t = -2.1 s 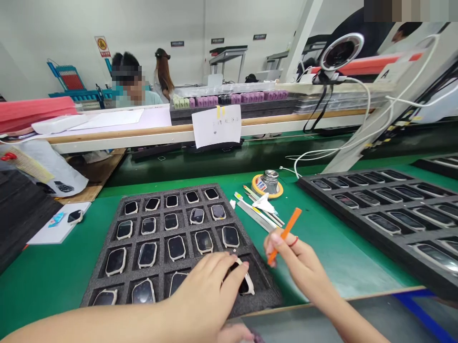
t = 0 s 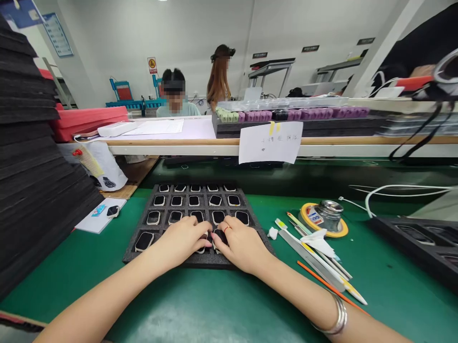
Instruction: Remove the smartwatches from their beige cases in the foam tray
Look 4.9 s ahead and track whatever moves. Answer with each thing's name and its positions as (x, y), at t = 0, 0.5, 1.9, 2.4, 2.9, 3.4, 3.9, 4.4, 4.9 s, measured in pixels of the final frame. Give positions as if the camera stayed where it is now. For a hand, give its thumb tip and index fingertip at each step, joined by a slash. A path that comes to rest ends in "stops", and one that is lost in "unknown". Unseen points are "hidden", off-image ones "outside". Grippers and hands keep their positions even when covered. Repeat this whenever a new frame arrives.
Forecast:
beige smartwatch: (219, 239) (222, 241) (222, 247) (220, 254) (235, 267) (236, 272) (234, 268) (228, 268) (235, 267)
beige smartwatch: hidden hidden (221, 257) (210, 256) (226, 266) (226, 272) (225, 267) (218, 268) (226, 267)
beige smartwatch: hidden hidden (184, 231) (203, 258) (217, 266) (217, 272) (216, 266) (209, 270) (216, 266)
beige smartwatch: (201, 244) (204, 245) (184, 243) (196, 259) (209, 266) (208, 270) (206, 266) (199, 272) (207, 266)
left hand: (207, 240)/(209, 235) (211, 237)/(207, 236) (194, 227)/(198, 225) (216, 241)/(221, 245) (213, 237)/(230, 253) (242, 299)/(224, 256) (240, 291)/(223, 255) (231, 286)/(228, 255) (239, 313)/(207, 219)
right hand: (215, 233)/(219, 234) (216, 234)/(219, 236) (214, 254)/(217, 239) (209, 267)/(208, 235) (208, 286)/(210, 227) (210, 289)/(210, 232) (209, 282)/(211, 228) (228, 255)/(211, 219) (205, 290)/(213, 216)

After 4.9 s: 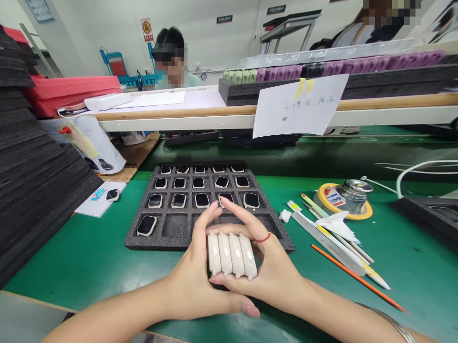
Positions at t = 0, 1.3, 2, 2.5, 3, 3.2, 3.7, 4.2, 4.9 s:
beige smartwatch: (248, 256) (248, 260) (239, 264) (241, 270) (244, 259) (238, 263) (228, 250) (224, 246) (219, 251)
beige smartwatch: (237, 255) (237, 259) (227, 262) (229, 269) (233, 259) (225, 255) (215, 256) (210, 254) (203, 257)
beige smartwatch: (225, 254) (226, 255) (216, 260) (217, 271) (223, 261) (216, 253) (207, 258) (202, 257) (195, 260)
beige smartwatch: (214, 253) (215, 253) (206, 258) (205, 272) (214, 266) (207, 251) (198, 256) (196, 257) (190, 261)
left hand: (253, 307)/(213, 202) (235, 261)/(233, 233) (249, 282)/(229, 243) (247, 294)/(236, 248) (245, 291)/(235, 231) (249, 282)/(235, 228) (219, 233)/(229, 237) (215, 232)/(226, 237) (204, 229)/(226, 238)
right hand: (212, 280)/(222, 199) (217, 271)/(222, 208) (213, 272)/(214, 220) (250, 227)/(228, 200) (211, 285)/(214, 207) (214, 271)/(215, 208) (223, 270)/(228, 231) (250, 228)/(255, 240) (220, 273)/(218, 229)

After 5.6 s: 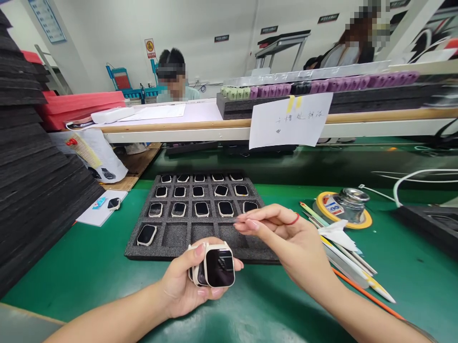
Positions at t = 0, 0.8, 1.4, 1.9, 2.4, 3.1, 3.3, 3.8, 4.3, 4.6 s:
beige smartwatch: (220, 267) (223, 268) (223, 259) (254, 224) (253, 226) (251, 232) stops
beige smartwatch: (203, 272) (208, 268) (206, 267) (209, 254) (207, 252) (214, 256) stops
beige smartwatch: (195, 272) (200, 271) (197, 269) (200, 264) (196, 267) (198, 262) (197, 265) stops
left hand: (205, 242)/(223, 248) (215, 244)/(225, 251) (209, 237)/(226, 246) (211, 238)/(217, 239) (201, 230)/(220, 257) (204, 228)/(224, 242) (205, 229)/(227, 243) (204, 230)/(225, 243) (202, 231)/(222, 241) (206, 233)/(220, 249)
right hand: (244, 219)/(247, 223) (221, 285)/(214, 251) (223, 276)/(214, 238) (252, 230)/(250, 218) (218, 283)/(212, 257) (239, 223)/(246, 237) (244, 221)/(246, 223) (243, 230)/(237, 220) (239, 291)/(213, 287) (222, 274)/(213, 268)

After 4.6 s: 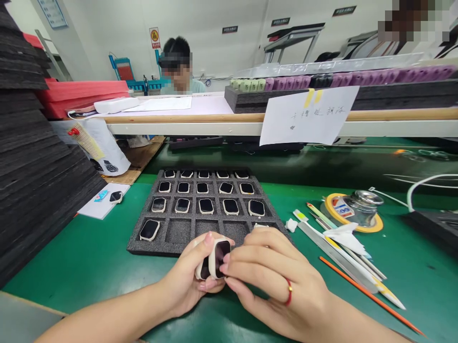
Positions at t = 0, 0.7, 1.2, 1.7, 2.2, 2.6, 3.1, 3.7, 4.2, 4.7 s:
beige smartwatch: (220, 258) (222, 262) (231, 248) (236, 233) hidden hidden hidden (238, 237) stops
beige smartwatch: (205, 267) (203, 266) (209, 254) (209, 244) (220, 256) (221, 255) (223, 258) (219, 256) (221, 260) (222, 258)
beige smartwatch: (198, 271) (196, 270) (200, 261) (196, 258) (208, 272) (206, 267) stops
left hand: (214, 231)/(227, 247) (213, 228)/(230, 249) (219, 233)/(223, 240) (218, 235)/(224, 230) (221, 235)/(230, 257) (213, 225)/(228, 251) (215, 226)/(231, 255) (209, 222)/(236, 241) (209, 226)/(235, 244) (213, 227)/(236, 246)
right hand: (231, 274)/(223, 268) (226, 276)/(217, 240) (234, 255)/(226, 230) (241, 225)/(233, 218) (231, 259)/(229, 264) (224, 270)/(227, 266) (228, 262)/(232, 266) (219, 281)/(218, 233) (219, 283)/(218, 230) (226, 287)/(216, 225)

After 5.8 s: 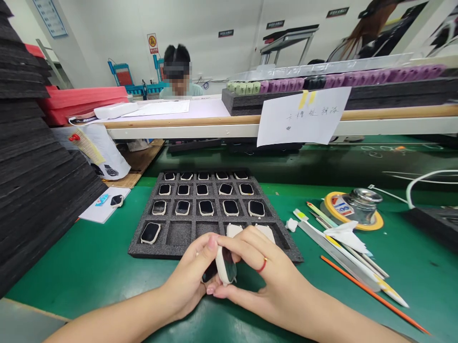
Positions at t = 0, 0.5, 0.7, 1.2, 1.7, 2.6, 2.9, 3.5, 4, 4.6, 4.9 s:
beige smartwatch: (225, 265) (219, 265) (226, 240) (204, 237) stops
beige smartwatch: (210, 271) (201, 271) (210, 271) (235, 299) (223, 259) stops
left hand: (219, 235)/(229, 256) (211, 227)/(227, 249) (215, 231)/(229, 251) (252, 271)/(254, 313) (217, 229)/(236, 253) (211, 226)/(240, 245) (210, 225)/(239, 242) (212, 227)/(239, 245) (211, 227)/(239, 245) (213, 229)/(234, 253) (213, 227)/(236, 247)
right hand: (217, 283)/(212, 239) (221, 278)/(211, 242) (226, 251)/(222, 226) (213, 232)/(205, 216) (227, 268)/(232, 271) (241, 232)/(239, 223) (242, 231)/(238, 225) (247, 231)/(243, 230) (246, 232)/(242, 233) (244, 264)/(231, 268) (242, 285)/(221, 283)

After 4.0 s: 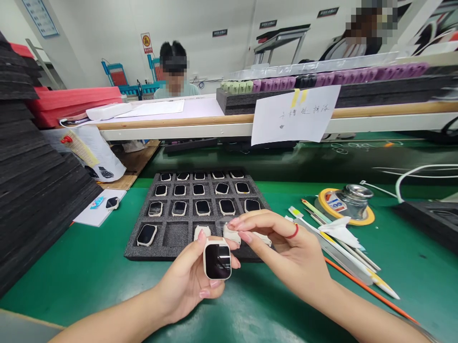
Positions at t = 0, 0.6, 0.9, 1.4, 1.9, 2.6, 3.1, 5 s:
beige smartwatch: (218, 260) (218, 260) (218, 260) (215, 263) (205, 220) (174, 235) (174, 235) hidden
left hand: (207, 227)/(235, 245) (208, 230)/(229, 253) (208, 228)/(232, 247) (205, 227)/(227, 254) (238, 257)/(230, 274) (262, 342)/outside (240, 268)/(241, 279) (206, 230)/(205, 221)
right hand: (241, 232)/(237, 233) (239, 264)/(226, 269) (237, 285)/(216, 284) (214, 285)/(212, 243) (204, 232)/(200, 208) (199, 263)/(190, 230) (229, 251)/(222, 233) (226, 236)/(227, 217)

